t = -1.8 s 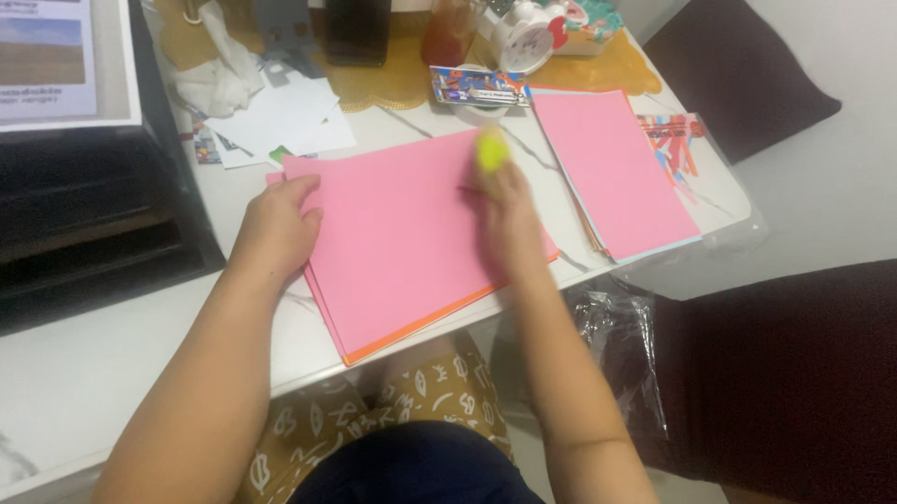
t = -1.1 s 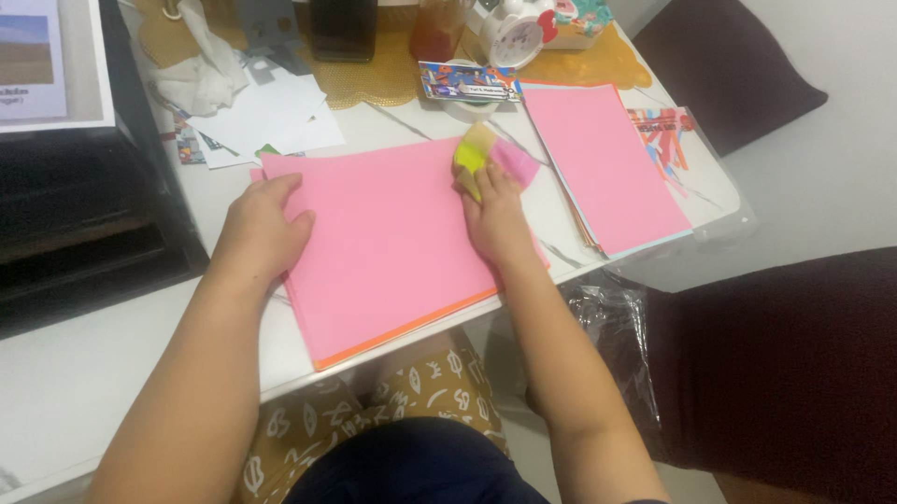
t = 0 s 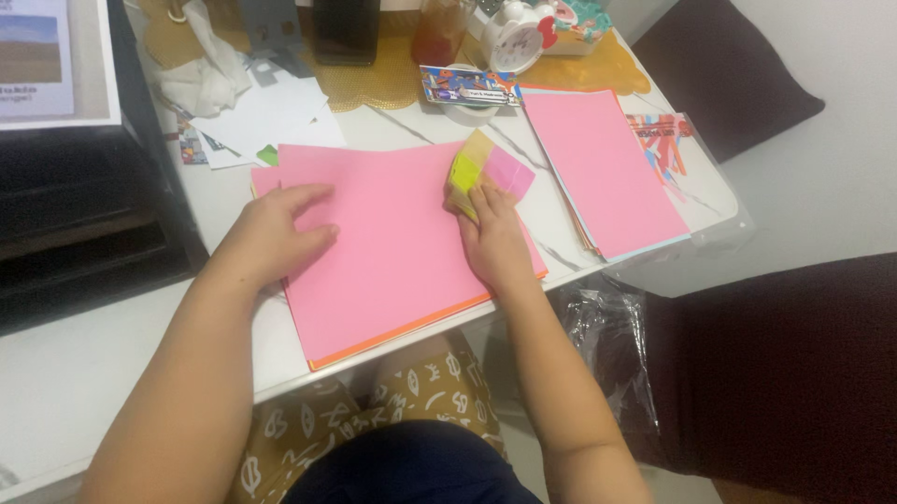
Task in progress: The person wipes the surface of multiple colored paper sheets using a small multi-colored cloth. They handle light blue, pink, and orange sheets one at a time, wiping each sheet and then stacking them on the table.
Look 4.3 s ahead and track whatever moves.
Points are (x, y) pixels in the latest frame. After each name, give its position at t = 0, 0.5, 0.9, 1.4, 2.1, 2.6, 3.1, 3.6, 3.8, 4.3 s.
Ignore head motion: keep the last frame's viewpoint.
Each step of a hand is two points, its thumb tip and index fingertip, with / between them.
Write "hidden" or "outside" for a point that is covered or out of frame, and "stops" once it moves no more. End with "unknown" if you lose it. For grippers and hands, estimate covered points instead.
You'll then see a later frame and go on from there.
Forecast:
multi-colored checked cloth: (486, 175) (542, 168) (494, 184) (428, 207) (428, 207) (428, 207) (428, 207) (411, 197) stops
pink paper sheet: (395, 244) (379, 160) (387, 132) (445, 263) (612, 180) (614, 174) (596, 164) stops
left hand: (330, 234)/(325, 187) (298, 190)/(305, 143) (307, 176)/(293, 123) (350, 234)/(368, 188) (342, 211)/(345, 179) (338, 213)/(339, 180) (307, 212)/(281, 159) (320, 234)/(278, 165) (319, 237)/(281, 169) (307, 217)/(266, 150)
right hand: (464, 220)/(475, 191) (539, 202)/(545, 179) (433, 267)/(424, 240) (556, 220)/(539, 203) (672, 236)/(687, 216) (674, 221)/(685, 208) (531, 188)/(572, 142) (403, 244)/(411, 196) (402, 241)/(411, 197) (413, 227)/(409, 202)

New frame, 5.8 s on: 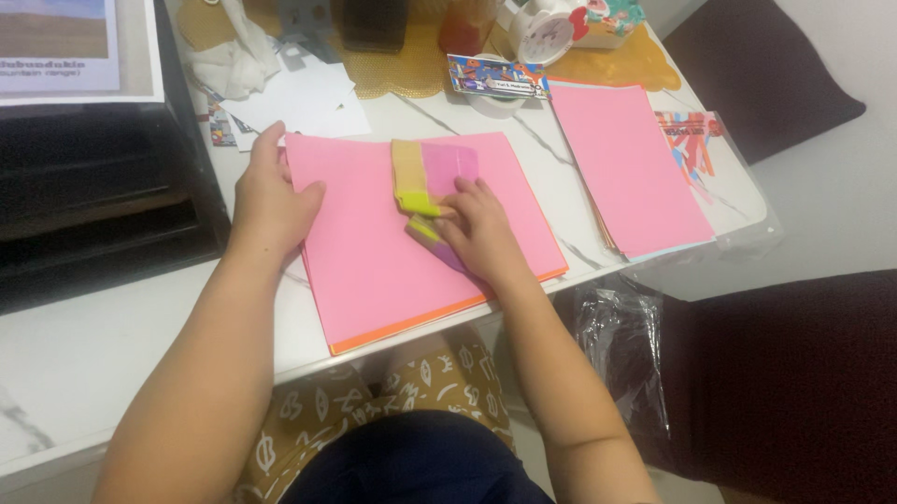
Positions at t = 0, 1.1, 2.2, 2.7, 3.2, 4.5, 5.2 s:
multi-colored checked cloth: (432, 189) (408, 184) (396, 190) (522, 165) (560, 158) (446, 205) (446, 205)
pink paper sheet: (418, 235) (420, 232) (425, 233) (423, 231) (377, 108) (650, 153) (643, 168)
left hand: (319, 189)/(275, 127) (328, 201)/(299, 122) (330, 199)/(303, 123) (349, 228)/(350, 193) (314, 157)/(303, 109) (360, 197)/(368, 162) (360, 208)/(366, 173)
right hand: (440, 224)/(445, 197) (420, 225)/(418, 193) (398, 247)/(395, 207) (507, 199)/(515, 178) (561, 198)/(576, 163) (687, 247)/(698, 236) (671, 236)/(700, 228)

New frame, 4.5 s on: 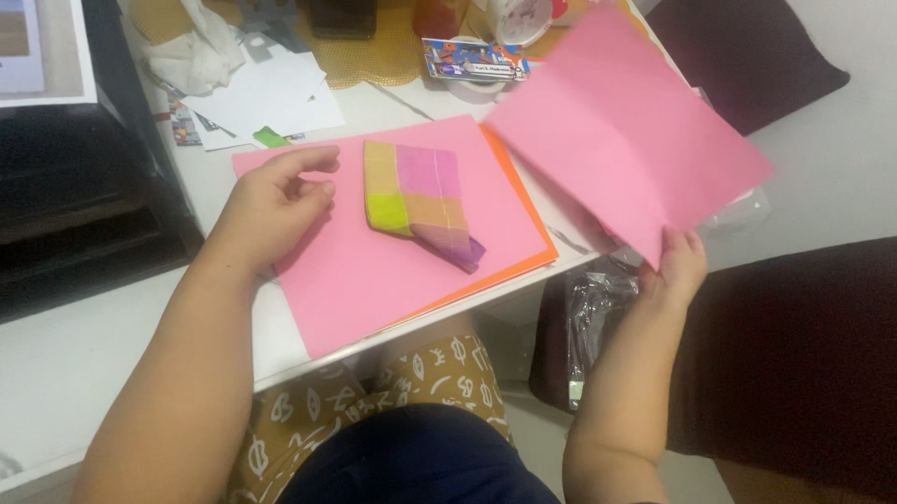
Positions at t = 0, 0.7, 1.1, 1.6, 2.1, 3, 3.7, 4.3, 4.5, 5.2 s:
multi-colored checked cloth: (418, 199) (418, 199) (418, 199) (418, 199) (418, 199) (392, 190) (394, 185) (327, 187) (366, 178) (343, 170)
pink paper sheet: (626, 133) (621, 149) (619, 149) (616, 146) (598, 149) stops
pink paper sheet: (385, 231) (385, 231) (385, 231) (385, 231) (385, 231) (365, 227) (362, 228) (404, 225) (390, 224) (398, 226)
left hand: (331, 193)/(336, 157) (332, 205)/(335, 168) (331, 207)/(334, 169) (331, 205)/(333, 168) (328, 232)/(275, 142) (260, 195)/(221, 103) (277, 174)/(249, 131) (296, 205)/(298, 177) (303, 214)/(294, 163) (306, 213)/(297, 162)
right hand: (667, 226)/(677, 215) (652, 216)/(679, 206) (649, 216)/(675, 205) (650, 213)/(679, 206) (444, 226)/(482, 164) (403, 241)/(407, 195) (415, 229)/(418, 192) (311, 254)/(302, 200) (358, 213)/(352, 191) (334, 227)/(330, 185)

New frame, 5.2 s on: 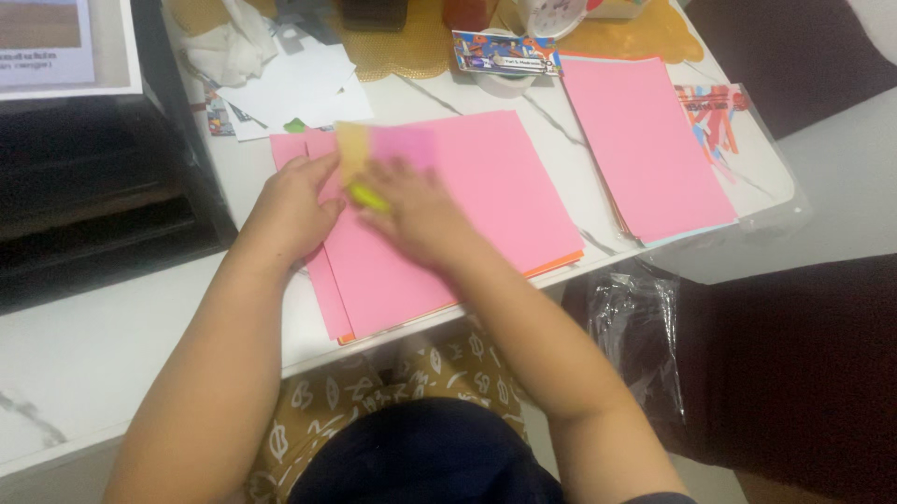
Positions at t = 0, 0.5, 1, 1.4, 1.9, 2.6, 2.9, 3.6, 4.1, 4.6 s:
multi-colored checked cloth: (381, 162) (448, 148) (482, 173) (432, 156) (515, 154) (511, 169) (444, 240) (449, 220) (452, 207) (452, 207)
pink paper sheet: (437, 220) (430, 220) (432, 219) (436, 218) (430, 219) (360, 83) (421, 102) (486, 230) (657, 169) (654, 153)
pink paper sheet: (328, 301) (328, 301) (328, 301) (328, 301) (328, 301) (328, 301) (378, 301) (351, 249) (351, 249) (391, 235)
left hand: (339, 203)/(333, 152) (334, 202)/(329, 151) (334, 204)/(326, 151) (337, 202)/(331, 152) (337, 187)/(334, 146) (310, 141)/(305, 102) (334, 152)/(324, 103) (369, 212)/(346, 133) (356, 199)/(346, 151) (375, 230)/(355, 167)
right hand: (365, 218)/(364, 176) (460, 180)/(450, 154) (461, 219)/(467, 184) (449, 201)/(443, 161) (493, 191)/(500, 156) (532, 206)/(524, 161) (464, 231)/(463, 188) (602, 226)/(624, 191) (709, 245)/(742, 239) (698, 222)/(736, 213)

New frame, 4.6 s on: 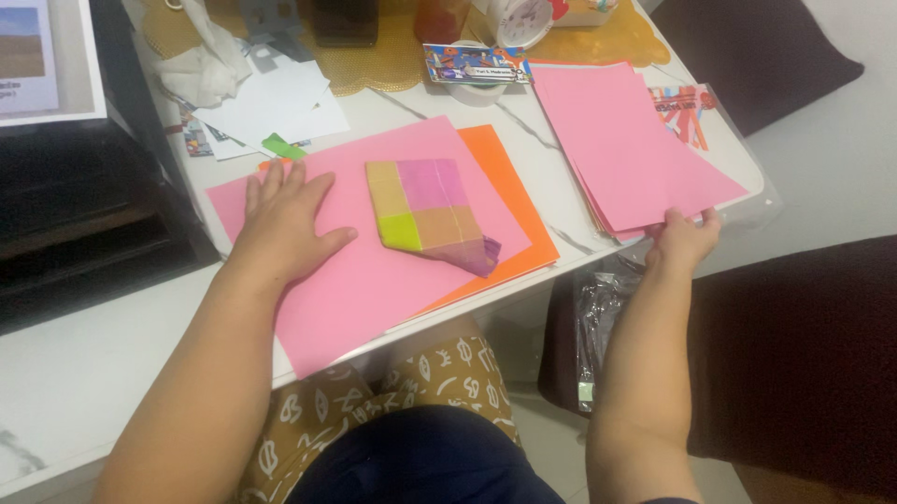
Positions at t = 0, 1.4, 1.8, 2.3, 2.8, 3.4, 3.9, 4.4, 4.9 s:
multi-colored checked cloth: (428, 211) (406, 202) (403, 201) (407, 198) (431, 181) (461, 159) (355, 191) (487, 134) (383, 201)
pink paper sheet: (624, 147) (602, 146) stops
pink paper sheet: (367, 241) (361, 238) (357, 235) (373, 238) (373, 226) (406, 235) (416, 227) (394, 216) (405, 194)
left hand: (352, 237)/(328, 175) (309, 218)/(264, 158) (308, 221)/(265, 157) (337, 218)/(317, 148) (294, 191)/(256, 106) (305, 211)/(299, 158) (302, 223)/(301, 149) (299, 214)/(305, 154) (297, 200)/(310, 163)
right hand: (669, 212)/(705, 201) (420, 253)/(423, 193) (426, 240)/(421, 201) (430, 233)/(424, 200) (450, 211)/(452, 186) (486, 190)/(490, 169) (355, 240)/(338, 200) (492, 155)/(491, 123) (381, 247)/(371, 219)

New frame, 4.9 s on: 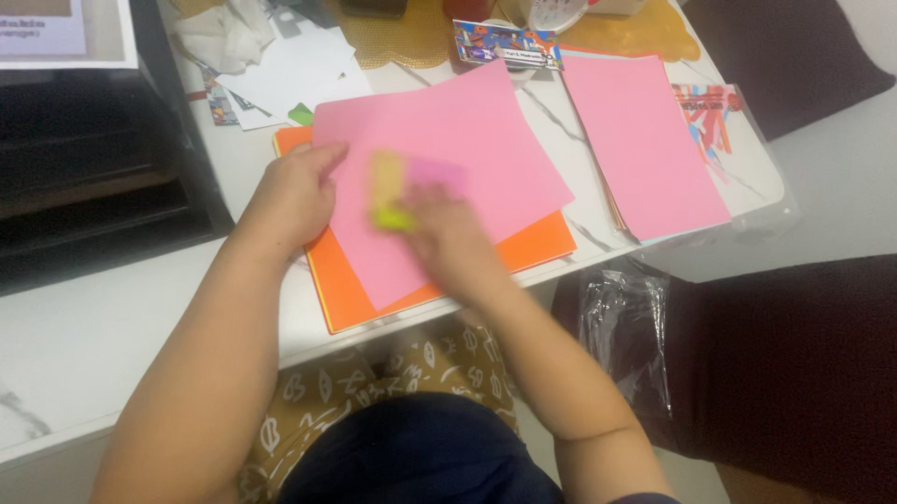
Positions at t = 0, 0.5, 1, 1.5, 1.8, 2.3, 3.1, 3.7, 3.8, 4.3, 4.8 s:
multi-colored checked cloth: (412, 190) (484, 138) (457, 133) (570, 134) (489, 172) (486, 180) (483, 191) stops
pink paper sheet: (437, 185) (418, 208) (428, 217) (379, 122) (365, 85) (462, 197) (666, 171) (641, 156) (643, 157) (645, 156) (635, 150)
left hand: (328, 182)/(344, 146) (318, 187)/(332, 141) (327, 182)/(336, 149) (317, 145)/(289, 70) (310, 133)/(257, 56) (364, 186)/(358, 118) (363, 185)/(354, 131) (365, 195)/(356, 139) stops
right hand: (407, 236)/(399, 208) (493, 170)/(490, 139) (449, 168)/(456, 138) (566, 153)/(578, 126) (476, 196)/(481, 157) (604, 156)/(571, 153) (706, 240)/(719, 231) (707, 236)/(714, 231) (706, 239)/(707, 233) (714, 230)/(712, 226) (711, 220)/(703, 221)

